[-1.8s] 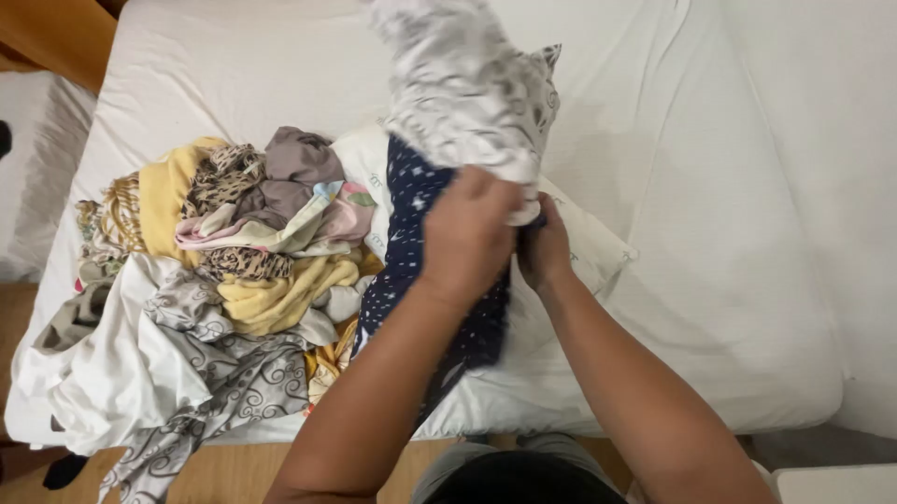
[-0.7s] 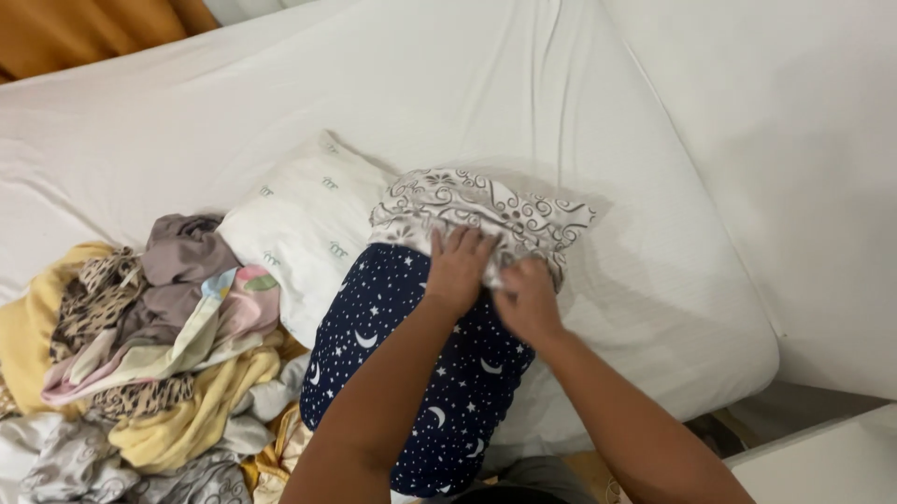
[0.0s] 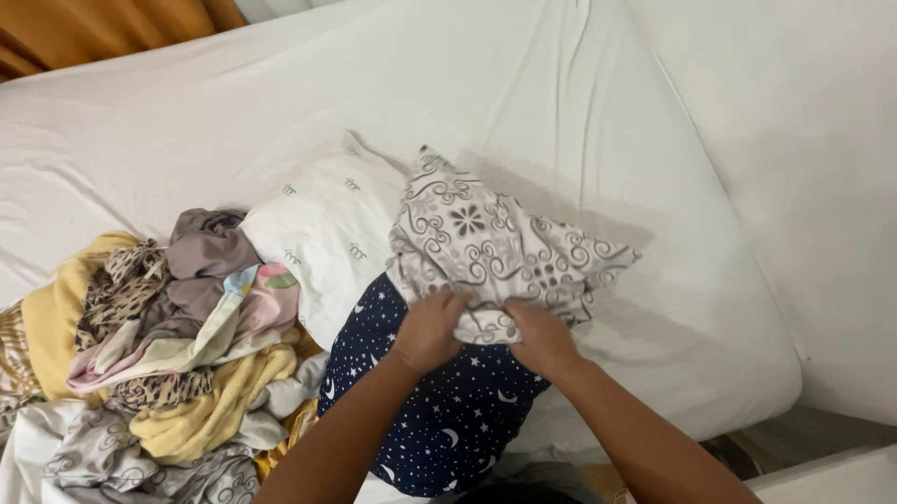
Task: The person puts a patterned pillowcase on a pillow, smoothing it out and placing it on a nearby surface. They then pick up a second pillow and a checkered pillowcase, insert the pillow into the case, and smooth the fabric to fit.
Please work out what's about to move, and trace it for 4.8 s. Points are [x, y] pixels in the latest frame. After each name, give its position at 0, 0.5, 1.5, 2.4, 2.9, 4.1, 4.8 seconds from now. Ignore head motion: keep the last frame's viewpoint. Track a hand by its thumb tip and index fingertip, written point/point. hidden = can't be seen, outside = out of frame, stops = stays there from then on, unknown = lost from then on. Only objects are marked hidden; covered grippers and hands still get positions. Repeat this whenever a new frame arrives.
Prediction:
navy moon-and-star pillow: [428, 385] [420, 393] [418, 384] [434, 380] [440, 386] [405, 427] [436, 430]
grey scroll-patterned pillowcase: [493, 252] [489, 261] [498, 268] [490, 252] [494, 255] [491, 303] [467, 292]
left hand: [473, 331]/[470, 300] [473, 362]/[456, 313] [484, 335]/[503, 318] [440, 348]/[437, 321] [416, 241]/[389, 239] [486, 364]/[476, 347] [360, 350]/[356, 329]
right hand: [502, 334]/[504, 318] [506, 349]/[512, 319] [527, 313]/[534, 313] [573, 221]/[601, 197] [487, 302]/[510, 258] [470, 247]/[476, 197] [498, 210]/[521, 204]

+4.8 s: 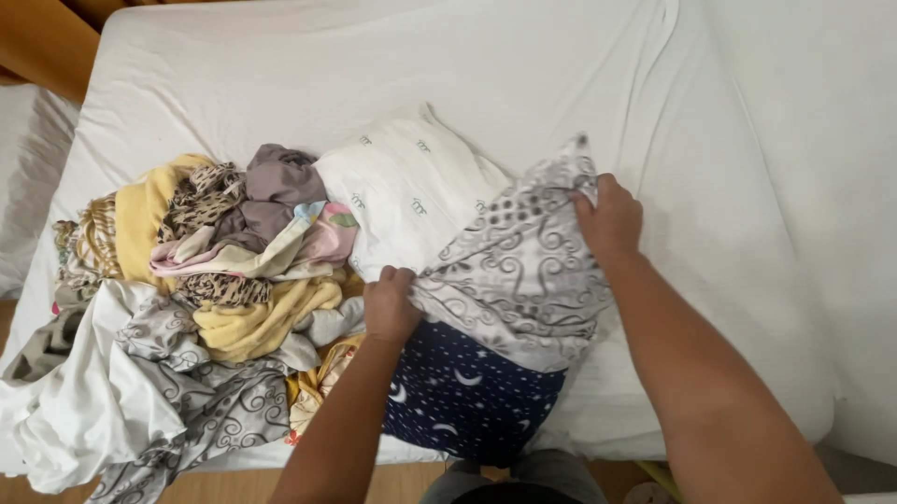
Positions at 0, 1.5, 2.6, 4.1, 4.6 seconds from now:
navy moon-and-star pillow: [469, 385] [463, 378] [495, 330] [514, 330] [617, 235]
grey scroll-patterned pillowcase: [526, 266] [513, 234] [509, 187] [497, 186] [573, 57]
left hand: [412, 298]/[413, 278] [484, 315]/[500, 311] [441, 268]/[442, 245] [568, 252]/[552, 207] [550, 169]/[551, 141]
right hand: [575, 195]/[598, 195] [536, 331]/[536, 321] [445, 316]/[436, 265] [560, 278]/[596, 273] [584, 181]/[587, 154]

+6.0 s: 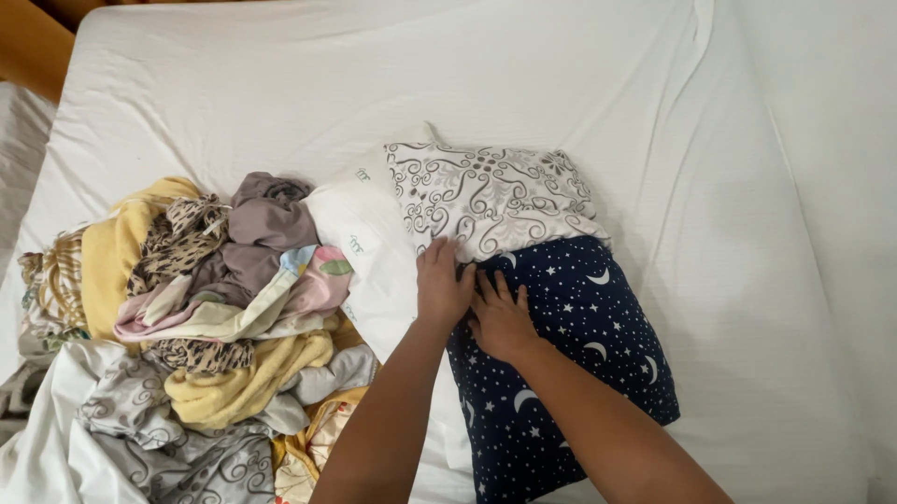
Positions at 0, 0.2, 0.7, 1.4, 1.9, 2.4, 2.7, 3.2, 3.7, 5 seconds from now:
navy moon-and-star pillow: [561, 350] [553, 346] [549, 354] [549, 376] [524, 389] [552, 413] [556, 405] [545, 382] [539, 292] [539, 410]
grey scroll-patterned pillowcase: [491, 196] [487, 192] [490, 191] [506, 215] [531, 233] [532, 241] [524, 244] [519, 233] [505, 87] [562, 247]
left hand: [471, 269]/[459, 244] [494, 263]/[470, 228] [472, 304]/[457, 312] [574, 242]/[563, 231] [617, 347]/[616, 332] [589, 355]/[579, 346] [454, 357]/[453, 342] [463, 356]/[463, 329] [667, 222]/[693, 201] [496, 337]/[510, 319]
right hand: [472, 323]/[466, 282] [473, 329]/[466, 291] [510, 337]/[502, 304] [566, 336]/[562, 304] [558, 328]/[556, 306] [586, 353]/[578, 322] [640, 339]/[617, 324] [627, 329]/[632, 308] [638, 306]/[629, 292] [630, 384]/[626, 365]

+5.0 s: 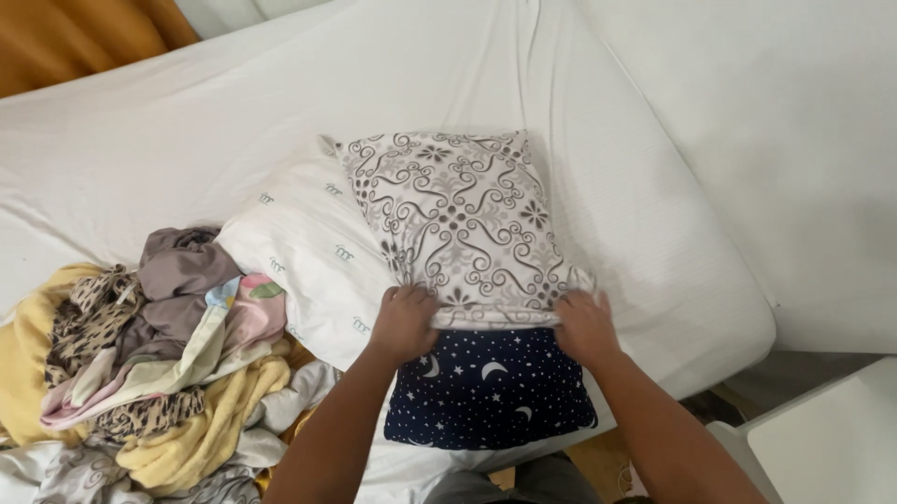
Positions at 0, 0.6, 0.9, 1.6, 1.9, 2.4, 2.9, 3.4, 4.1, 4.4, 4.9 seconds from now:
navy moon-and-star pillow: [491, 381] [488, 316] [492, 236] [472, 320] [462, 324] [434, 321] [430, 325] [460, 341] [485, 234] [507, 255] [477, 307]
grey scroll-patterned pillowcase: [462, 227] [458, 195] [500, 119] [472, 193] [477, 202] [480, 206] [483, 205] [474, 210] [505, 123] [491, 119] [480, 180]
left hand: [429, 328]/[436, 307] [418, 259]/[414, 235] [399, 164]/[397, 138] [394, 276]/[397, 259] [475, 276]/[488, 245] [490, 322]/[498, 308] [508, 351]/[503, 309] [425, 311]/[430, 283] [466, 244]/[465, 229] [487, 271]/[487, 261] [481, 250]/[476, 237]
right hand: [564, 328]/[556, 312] [557, 263]/[555, 255] [589, 179]/[586, 166] [544, 311]/[551, 284] [453, 330]/[459, 288] [472, 304]/[475, 290] [536, 305]/[538, 283] [532, 381]/[536, 333] [503, 186]/[535, 171] [408, 297]/[380, 282] [502, 267]/[507, 246]

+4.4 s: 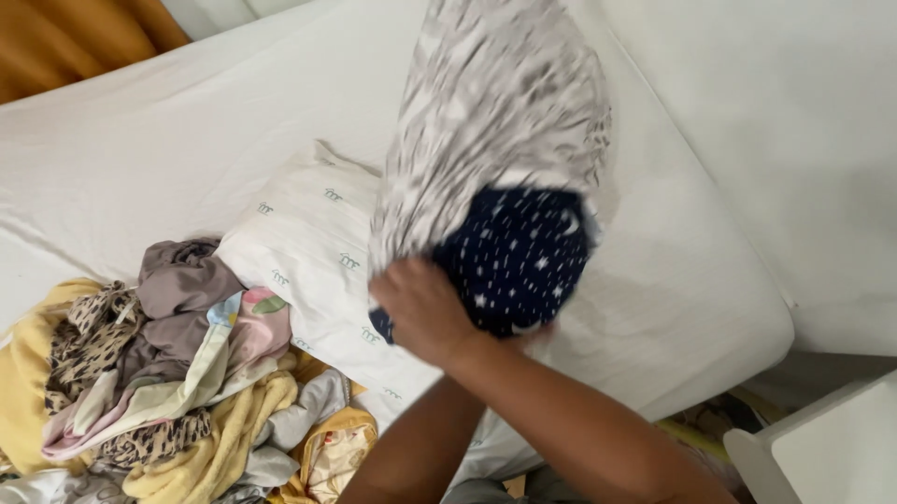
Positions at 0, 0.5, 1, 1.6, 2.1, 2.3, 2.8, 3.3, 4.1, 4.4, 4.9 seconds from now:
navy moon-and-star pillow: [512, 259] [483, 313] [446, 336] [483, 340] [477, 353] [472, 353] [471, 331] [430, 333] [428, 334] [436, 340] [487, 304]
grey scroll-patterned pillowcase: [491, 119] [481, 182] [484, 202] [480, 198] [479, 216] [481, 218] [469, 218] [468, 217] [485, 224] [468, 232] [494, 210]
left hand: [492, 275]/[492, 265] [485, 254]/[480, 242] [495, 309]/[500, 299] [482, 299]/[483, 283] [399, 368]/[422, 323] [399, 356]/[405, 322] [360, 308]/[354, 302] [512, 360]/[516, 324] [525, 325]/[522, 304] [403, 313]/[351, 291] [370, 286]/[373, 270]
right hand: [413, 307]/[383, 293] [507, 271]/[512, 249] [480, 330]/[483, 311] [518, 305]/[511, 272] [555, 351]/[552, 325] [554, 345]/[554, 316] [553, 322]/[555, 298] [533, 324]/[535, 307] [570, 340]/[575, 320] [505, 352]/[549, 300] [600, 254]/[619, 228]

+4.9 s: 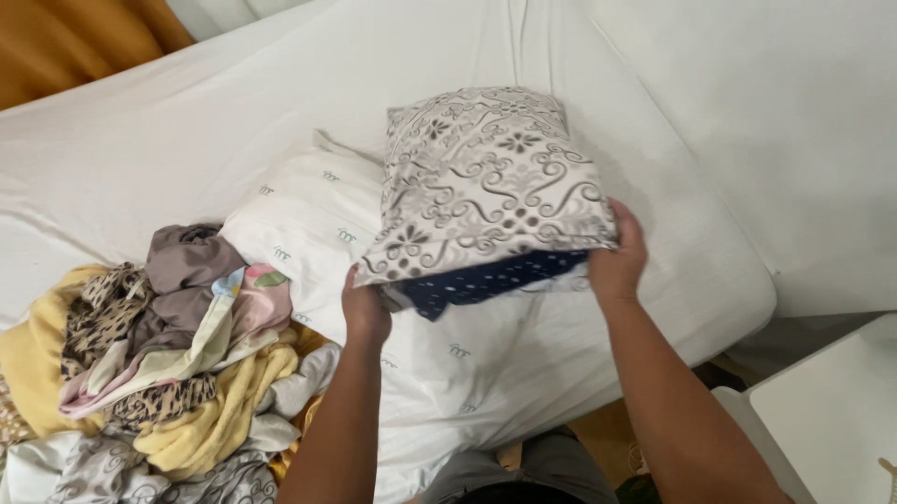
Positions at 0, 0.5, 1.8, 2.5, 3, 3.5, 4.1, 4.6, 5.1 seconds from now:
navy moon-and-star pillow: [484, 280] [496, 344] [481, 366] hidden hidden hidden hidden hidden hidden
grey scroll-patterned pillowcase: [488, 189] [509, 216] [510, 235] [535, 220] [612, 214] [581, 159] [449, 259] [467, 267] [471, 248]
left hand: [370, 266]/[373, 252] [460, 326]/[449, 319] [431, 379]/[417, 357] [544, 346]/[538, 330] [484, 254]/[448, 179] [410, 200]/[424, 166] [390, 308]/[361, 289] [433, 306]/[402, 293] [407, 262]/[376, 246]
right hand: [592, 228]/[609, 201] [649, 311]/[651, 306] [631, 324]/[629, 318] [506, 289]/[546, 234] [676, 184]/[681, 172] unknown

